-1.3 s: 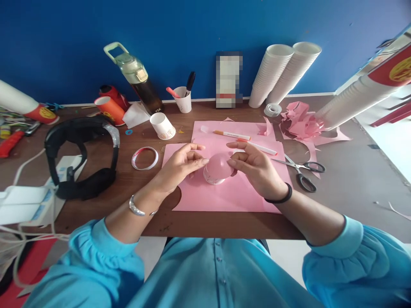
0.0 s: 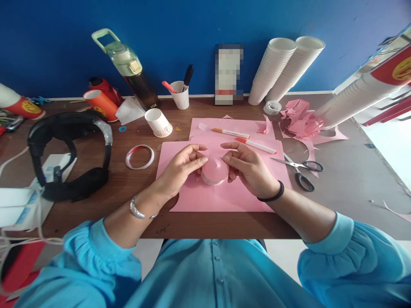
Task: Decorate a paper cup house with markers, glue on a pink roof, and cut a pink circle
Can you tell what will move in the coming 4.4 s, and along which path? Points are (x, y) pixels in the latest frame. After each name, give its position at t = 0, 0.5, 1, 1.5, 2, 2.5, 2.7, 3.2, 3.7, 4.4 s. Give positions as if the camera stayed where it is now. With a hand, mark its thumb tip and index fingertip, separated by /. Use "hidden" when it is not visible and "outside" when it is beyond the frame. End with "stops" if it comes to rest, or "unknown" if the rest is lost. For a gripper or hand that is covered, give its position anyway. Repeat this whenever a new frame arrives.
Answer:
left hand: (209, 157)/(207, 150) (209, 158)/(207, 150) (211, 174)/(200, 136) (216, 177)/(213, 146) (215, 178)/(216, 147) (218, 186)/(207, 137) (222, 184)/(214, 145) (218, 183)/(209, 144) (220, 185)/(213, 145) (221, 185)/(212, 143)
right hand: (222, 157)/(222, 148) (223, 156)/(221, 149) (222, 175)/(231, 138) (215, 180)/(223, 140) (214, 180)/(223, 139) (205, 186)/(210, 142) (203, 182)/(209, 140) (204, 175)/(208, 142) (209, 172)/(206, 144) (208, 178)/(213, 138)

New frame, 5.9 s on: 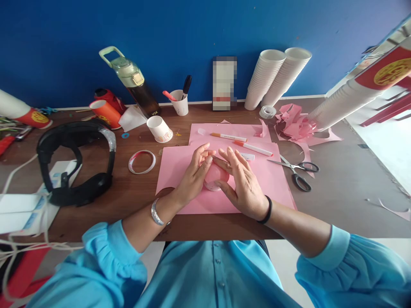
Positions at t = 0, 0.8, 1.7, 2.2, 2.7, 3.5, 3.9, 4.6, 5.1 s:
left hand: (211, 157)/(210, 146) (206, 174)/(210, 147) (194, 160)/(209, 144) (218, 190)/(207, 141) (221, 188)/(207, 141) (220, 188)/(205, 141) (221, 189)/(206, 142) stops
right hand: (214, 182)/(227, 146) (212, 185)/(231, 143) (207, 186)/(213, 139) (206, 184)/(215, 139) (208, 181)/(215, 142) (207, 181)/(217, 142) (207, 185)/(219, 140) (218, 183)/(218, 139) (214, 186)/(216, 139)

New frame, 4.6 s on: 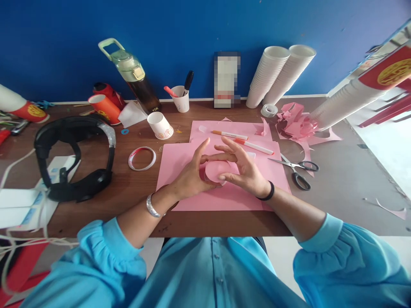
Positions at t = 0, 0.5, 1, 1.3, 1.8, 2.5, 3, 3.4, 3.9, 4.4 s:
left hand: (225, 187)/(209, 138) (224, 186)/(207, 138) (224, 187)/(208, 138) (222, 185)/(211, 140) (224, 185)/(210, 139) (225, 184)/(208, 139) (217, 171)/(209, 130) (239, 175)/(240, 126) (242, 177)/(240, 130) (227, 162)/(219, 121)
right hand: (220, 180)/(221, 136) (216, 183)/(219, 136) (210, 183)/(216, 137) (212, 181)/(222, 135) (208, 178)/(218, 137) (213, 177)/(223, 135) (237, 153)/(236, 141) (249, 147)/(250, 133) (264, 141)/(271, 125) (239, 176)/(252, 126)

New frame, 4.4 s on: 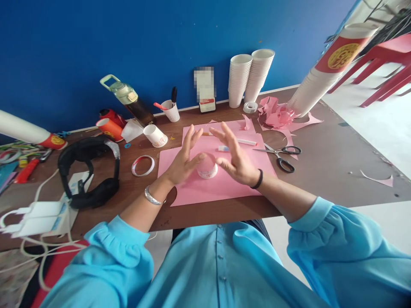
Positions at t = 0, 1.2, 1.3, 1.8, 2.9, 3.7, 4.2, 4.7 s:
paper cup house with pink cone roof: (207, 166) (207, 166) (207, 166) (207, 166) (207, 166) (202, 156) (203, 149) (206, 144)
left hand: (207, 155)/(197, 122) (173, 158)/(190, 133) (152, 140)/(190, 135) (162, 163)/(167, 154) (172, 169)/(171, 181) (209, 169)/(202, 145) (212, 165)/(211, 142) (207, 174)/(196, 136)
right hand: (215, 163)/(220, 122) (226, 142)/(225, 123) (224, 143)/(224, 125) (225, 141)/(225, 122) (224, 165)/(207, 142) (210, 168)/(207, 136) (207, 169)/(207, 132) (210, 165)/(209, 132)

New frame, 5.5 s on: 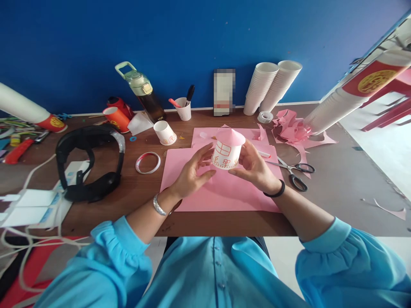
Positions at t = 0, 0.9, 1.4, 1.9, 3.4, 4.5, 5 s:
paper cup house with pink cone roof: (227, 149) (185, 139) (185, 142) (185, 142) (219, 157) (227, 148) (229, 151)
left hand: (216, 171)/(213, 146) (192, 149)/(177, 132) (191, 151)/(180, 137) (188, 154)/(180, 135) (217, 176)/(208, 144) (192, 149)/(200, 134) (199, 151)/(204, 141)
right hand: (227, 172)/(230, 134) (221, 174)/(216, 152) (222, 175)/(214, 167) (221, 176)/(214, 167) (218, 180)/(214, 151) (228, 172)/(220, 149) (234, 175)/(220, 156)

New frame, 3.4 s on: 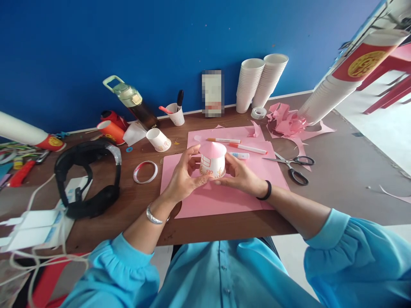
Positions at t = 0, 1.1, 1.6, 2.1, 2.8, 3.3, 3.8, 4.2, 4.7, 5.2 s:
paper cup house with pink cone roof: (213, 160) (220, 151) (222, 154) (222, 154) (212, 161) (207, 159) (200, 160) (176, 145) (170, 142) (169, 140)
left hand: (212, 179)/(201, 148) (184, 155)/(192, 138) (192, 156)/(198, 145) (189, 154)/(190, 170) (215, 178)/(212, 157) (206, 175)/(210, 155) (207, 173)/(207, 157) (184, 152)/(173, 143) (174, 150)/(168, 144) (167, 151)/(160, 144)
right hand: (213, 184)/(208, 155) (221, 175)/(214, 152) (228, 178)/(213, 159) (228, 178)/(212, 158) (211, 183)/(212, 153) (213, 179)/(213, 155) (213, 180)/(211, 157) (216, 183)/(208, 173) (216, 185)/(209, 179) (216, 184)/(210, 181)

